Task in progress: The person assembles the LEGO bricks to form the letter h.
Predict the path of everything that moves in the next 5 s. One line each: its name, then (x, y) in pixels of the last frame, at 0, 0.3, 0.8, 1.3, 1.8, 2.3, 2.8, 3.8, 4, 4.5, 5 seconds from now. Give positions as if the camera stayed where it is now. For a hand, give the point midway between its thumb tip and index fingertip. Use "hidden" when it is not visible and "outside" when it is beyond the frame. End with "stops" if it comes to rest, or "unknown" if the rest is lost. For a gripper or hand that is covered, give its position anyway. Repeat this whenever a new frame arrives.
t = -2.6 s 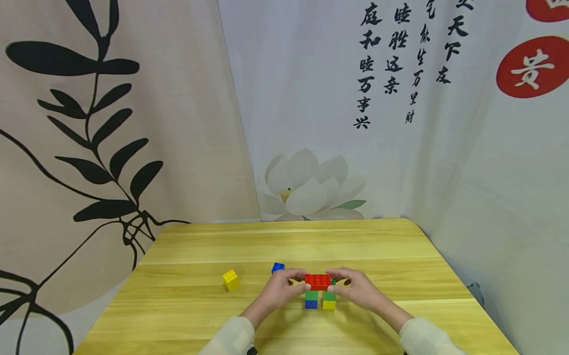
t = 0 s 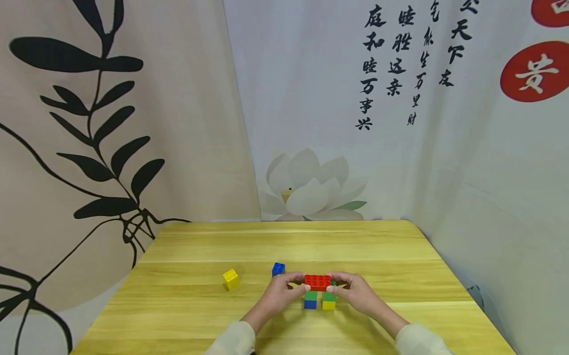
long red LEGO brick: (317, 283) (313, 283) (296, 283) (289, 284) stops
green and blue LEGO stack: (310, 300) (306, 300) (289, 301) (283, 301) stops
green and yellow LEGO stack: (329, 301) (324, 301) (308, 301) (301, 301) stops
left hand: (305, 281) (300, 280) (283, 281) (277, 283) (276, 283) (268, 281) (244, 262) (214, 257) (216, 262) (219, 271) (221, 275)
right hand: (321, 281) (315, 281) (298, 281) (293, 281) (298, 281) stops

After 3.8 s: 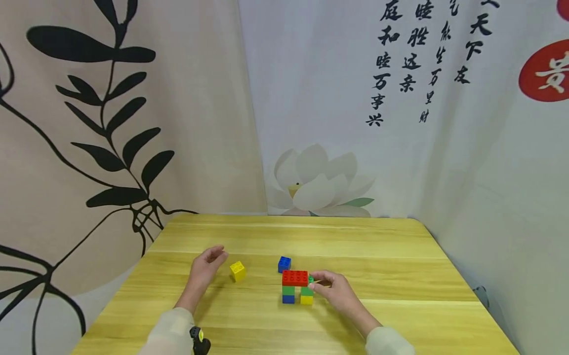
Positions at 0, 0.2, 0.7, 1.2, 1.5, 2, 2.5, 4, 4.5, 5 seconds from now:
square yellow LEGO brick: (237, 271) (237, 271) (237, 271) (238, 272) (238, 272) (237, 272) (237, 263) (285, 265) (286, 270) (286, 271)
left hand: (221, 250) (223, 254) (226, 264) (228, 268) (229, 270) (228, 269) (229, 258) (278, 262) (280, 267) (281, 267)

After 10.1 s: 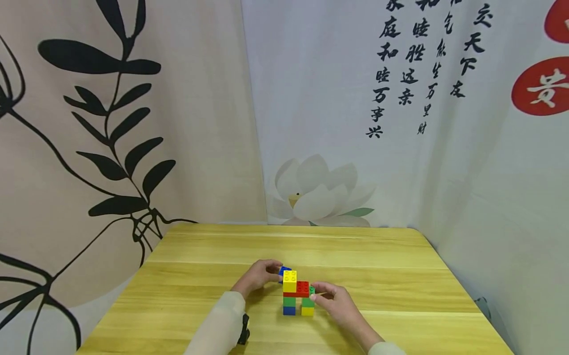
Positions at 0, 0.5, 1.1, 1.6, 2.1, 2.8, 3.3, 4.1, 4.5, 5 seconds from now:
square blue LEGO brick: (283, 273) (281, 272) (270, 265) (264, 261) (268, 259) (284, 264) (289, 269) stops
left hand: (278, 272) (275, 271) (262, 263) (256, 258) (261, 254) (277, 260) (283, 265) stops

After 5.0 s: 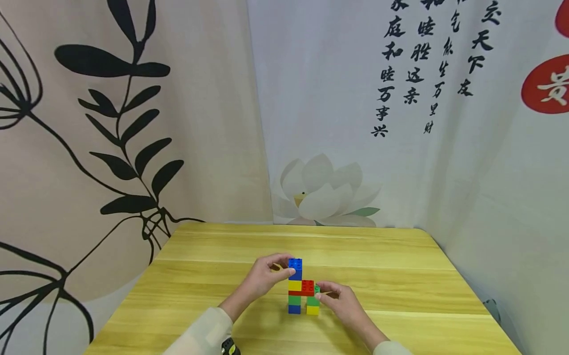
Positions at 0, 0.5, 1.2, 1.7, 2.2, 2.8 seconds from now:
long red LEGO brick: (303, 290) (303, 290) (303, 290) (304, 290) (303, 282) (303, 276)
square yellow LEGO brick: (295, 285) (295, 285) (295, 285) (296, 285) (295, 276) (295, 265)
square blue LEGO brick: (295, 269) (295, 270) (295, 269) (296, 269) (296, 259) (296, 249)

